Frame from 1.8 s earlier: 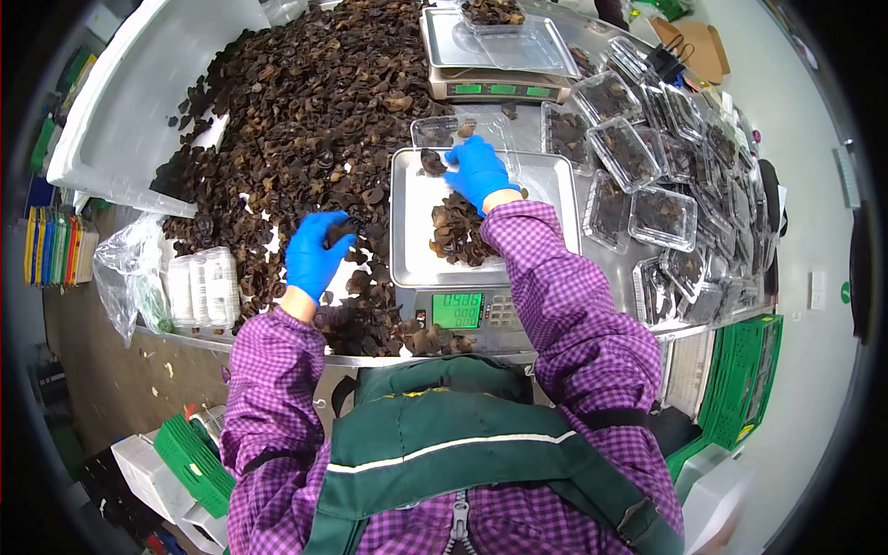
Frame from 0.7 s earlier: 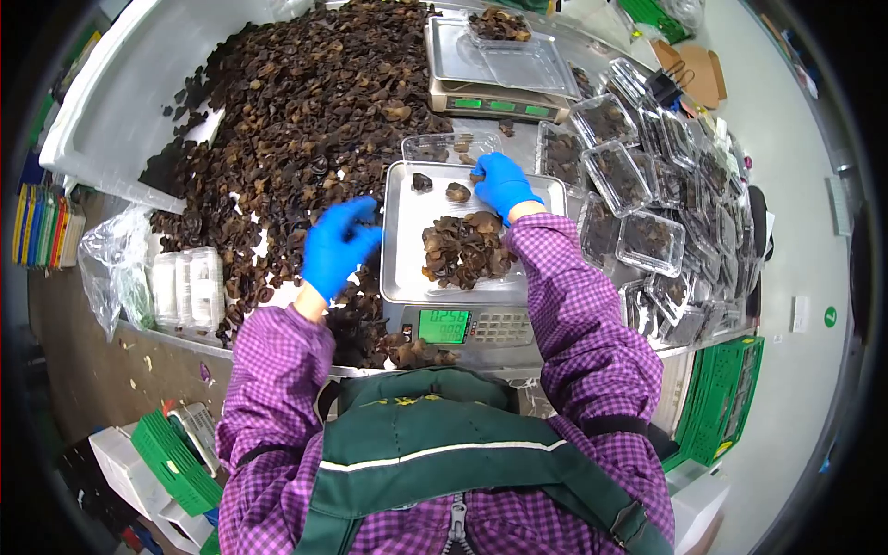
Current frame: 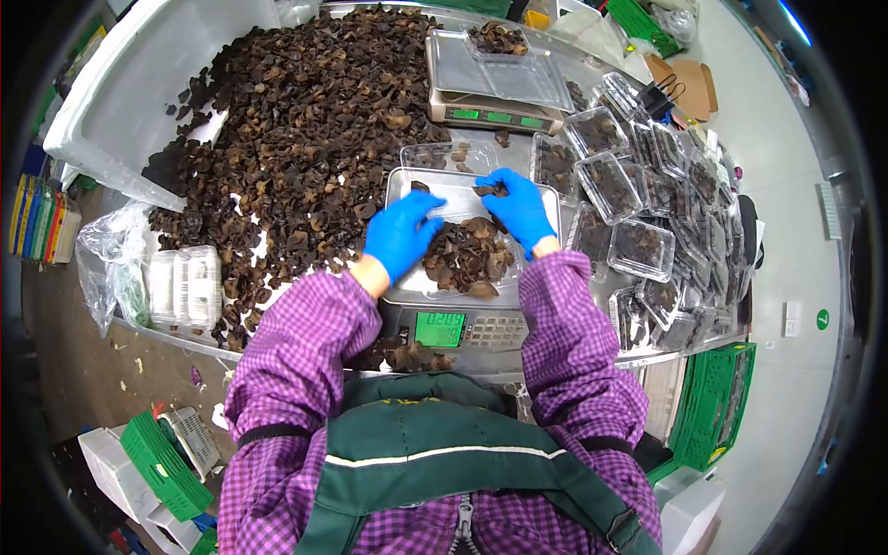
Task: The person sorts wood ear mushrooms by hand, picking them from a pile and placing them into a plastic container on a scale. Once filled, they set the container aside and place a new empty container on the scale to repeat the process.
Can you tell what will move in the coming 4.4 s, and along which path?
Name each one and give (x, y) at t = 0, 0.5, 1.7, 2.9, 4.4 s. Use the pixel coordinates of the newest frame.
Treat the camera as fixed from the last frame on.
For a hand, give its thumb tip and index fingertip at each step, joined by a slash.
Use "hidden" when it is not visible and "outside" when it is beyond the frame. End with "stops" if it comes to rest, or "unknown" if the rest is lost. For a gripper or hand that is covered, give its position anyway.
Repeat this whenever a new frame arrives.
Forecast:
clear plastic clamshell container: (466, 254) (466, 254) (466, 254) (465, 242) (470, 235)
left hand: (438, 224)/(441, 203) (428, 194)/(428, 183) (376, 237)/(370, 213) (422, 274)/(401, 238) (218, 273)/(190, 257)
right hand: (483, 200)/(483, 185) (533, 287)/(537, 270) (496, 290)/(535, 248) (511, 274)/(509, 263) (556, 272)/(556, 261)

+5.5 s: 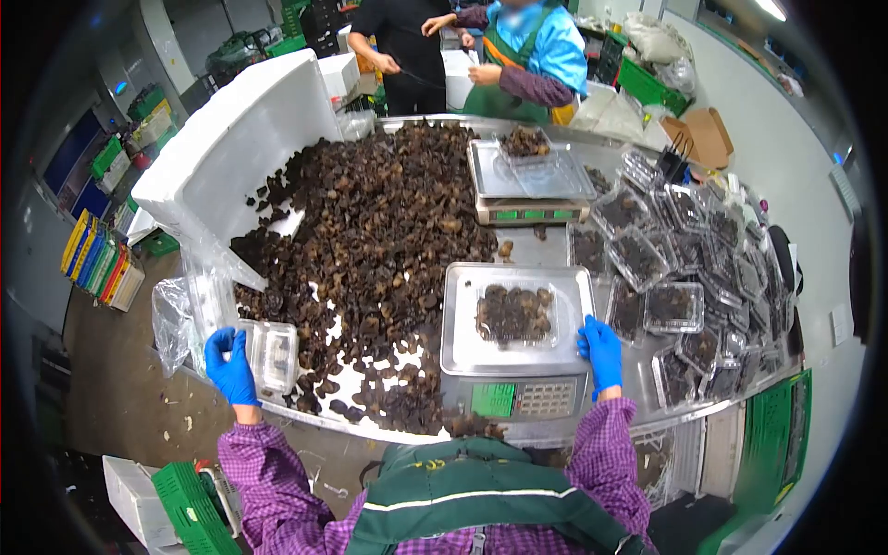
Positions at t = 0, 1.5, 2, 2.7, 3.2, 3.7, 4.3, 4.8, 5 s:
clear plastic clamshell container: (513, 314) (743, 275) hidden hidden hidden hidden hidden hidden hidden
clear plastic clamshell container: (215, 305) (485, 302) (493, 308) (500, 303) (515, 319) (500, 325) stops
handful of wood ear mushrooms: hidden hidden hidden hidden hidden (406, 278) (518, 325) (500, 325) (500, 325)
left hand: (238, 335)/(231, 335) (501, 347)/(502, 332) (494, 333)/(496, 324) (339, 290)/(304, 270) (377, 290)/(352, 245) (398, 283)/(384, 261) (504, 345)/(522, 297) (385, 362)/(382, 334) (380, 368)/(381, 360)
right hand: (586, 325)/(586, 321) (744, 316)/(743, 310) (631, 289)/(624, 283) (552, 301)/(559, 290) (554, 335)/(557, 315) (541, 336)/(547, 317) (541, 335)/(554, 318) (580, 347)/(590, 329) (578, 340)/(586, 324)

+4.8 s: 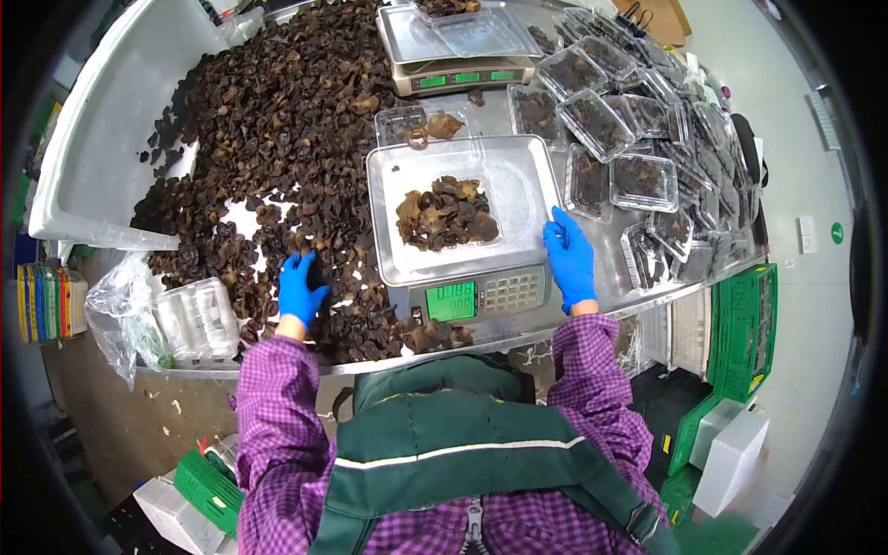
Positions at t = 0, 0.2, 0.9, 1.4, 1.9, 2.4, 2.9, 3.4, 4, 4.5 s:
light brown wood ear mushroom piece: (444, 126) (444, 126) (444, 126) (424, 131) (437, 149) hidden hidden hidden hidden hidden
left hand: (322, 285)/(309, 255) (318, 294)/(316, 285) (324, 247)/(317, 230) (325, 230)/(323, 218) (351, 257)/(349, 241) (376, 199)/(370, 180) (371, 153)/(374, 144) (388, 245)/(373, 217) (232, 267)/(208, 254) (228, 322)/(222, 315)
right hand: (546, 232)/(556, 210) (543, 225)/(550, 204) (528, 209)/(531, 189) (414, 137)/(420, 108) (441, 146)/(443, 140) (497, 223)/(502, 191) (499, 228)/(498, 218) (504, 225)/(497, 220) (544, 225)/(546, 211) (519, 208)/(517, 200)

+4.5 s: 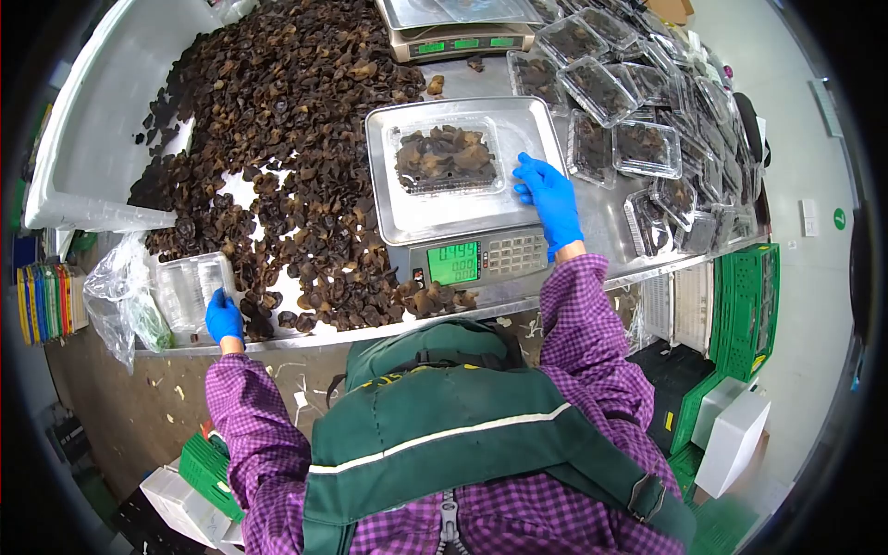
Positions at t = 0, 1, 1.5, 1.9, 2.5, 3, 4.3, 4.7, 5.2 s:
clear plastic clamshell container: (447, 158) (736, 134) hidden hidden hidden hidden hidden hidden hidden
clear plastic clamshell container: (196, 290) (466, 146) (453, 152) (458, 155) (457, 159) (452, 161) stops
handful of wood ear mushrooms: (445, 158) (736, 128) hidden hidden hidden hidden hidden hidden hidden
handful of wood ear mushrooms: hidden hidden hidden hidden (328, 177) (467, 158) (448, 157) stops
left hand: (226, 295)/(220, 288) (468, 192)/(476, 178) (353, 219)/(319, 195) (360, 200)/(323, 135) (324, 182)/(314, 166) (454, 171)/(442, 117) (427, 159)/(423, 111) (335, 273)/(329, 254) (343, 243)/(331, 219)
right hand: (522, 165)/(519, 158) (725, 162)/(725, 161) (531, 138)/(544, 103) (520, 167)/(523, 132) (522, 179)/(524, 148) (510, 176)/(511, 151) (525, 157)/(524, 138) (535, 163)/(532, 146) (502, 155)/(498, 148)

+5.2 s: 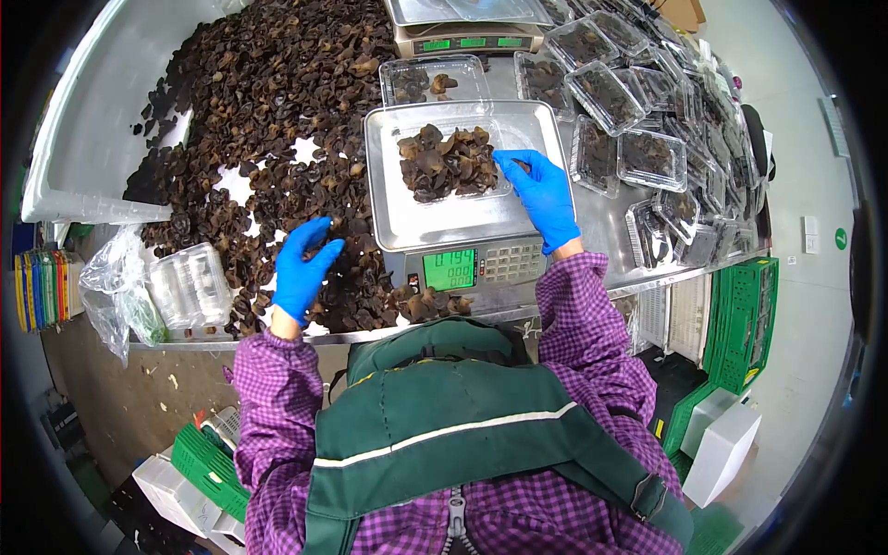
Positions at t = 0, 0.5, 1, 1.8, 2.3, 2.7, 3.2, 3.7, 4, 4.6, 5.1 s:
clear plastic clamshell container: (450, 162) (450, 162) (450, 162) (451, 149) (451, 144) (451, 144) (446, 145) (718, 145) hidden hidden hidden
clear plastic clamshell container: hidden hidden hidden hidden (178, 293) (190, 286) (162, 269) (481, 138) (460, 139) (442, 144) (438, 146)
handful of wood ear mushrooms: (447, 162) (447, 162) (447, 162) (450, 148) (447, 142) (447, 142) (447, 140) (716, 139) hidden hidden hidden
left hand: (337, 247)/(326, 222) (429, 191)/(392, 122) (407, 121)/(374, 95) (401, 177)/(392, 150) (343, 181)/(322, 149) (228, 296)/(217, 289) (161, 278)/(156, 270) (446, 194)/(447, 175) (431, 190)/(421, 160) (287, 92)/(241, 81) (296, 132)/(292, 123)
right hand: (504, 164)/(500, 156) (468, 91)/(461, 73) (460, 109)/(452, 97) (519, 184)/(525, 169) (516, 178)/(523, 160) (560, 176)/(558, 166) (481, 167)/(487, 167) (707, 189)/(703, 187) (660, 116)/(654, 106) (504, 161)/(513, 127) (499, 164)/(506, 136)

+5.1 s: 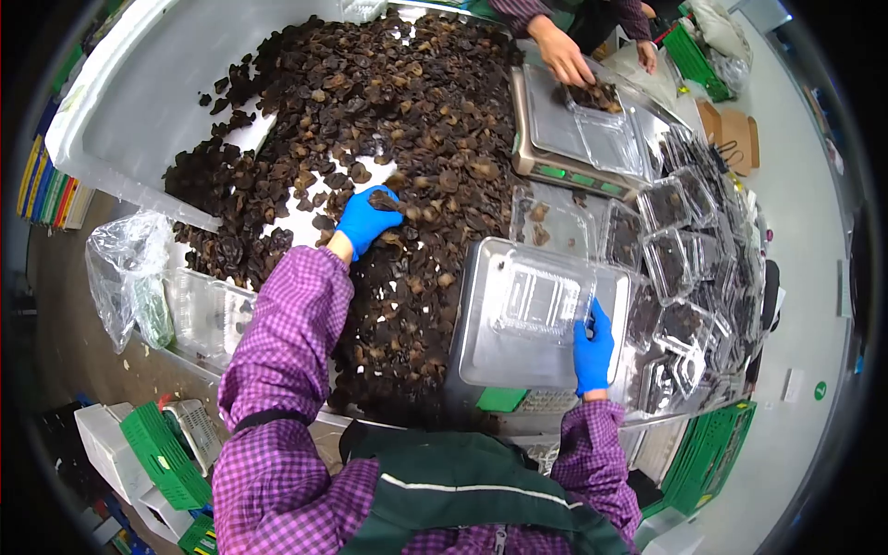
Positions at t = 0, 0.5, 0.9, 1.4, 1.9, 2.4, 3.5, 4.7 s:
clear plastic clamshell container: (541, 301) (530, 318) (532, 321) (532, 318) (532, 318) (532, 318) (525, 310) (531, 298)
handful of wood ear mushrooms: (390, 205) (541, 319) stops
left hand: (400, 216)/(397, 203) (544, 341)/(566, 305) (469, 237)/(454, 194) (472, 263)/(467, 252) (554, 330)/(558, 291) (380, 357)/(371, 338) (507, 239)/(495, 216) (263, 321)/(234, 304)
right hand: (579, 326)/(592, 302) (572, 332)/(585, 307) (570, 335)/(587, 311) (569, 335)/(583, 314) (583, 348)/(598, 326) (577, 360)/(597, 334) (536, 339)/(540, 333) (621, 354)/(628, 337)

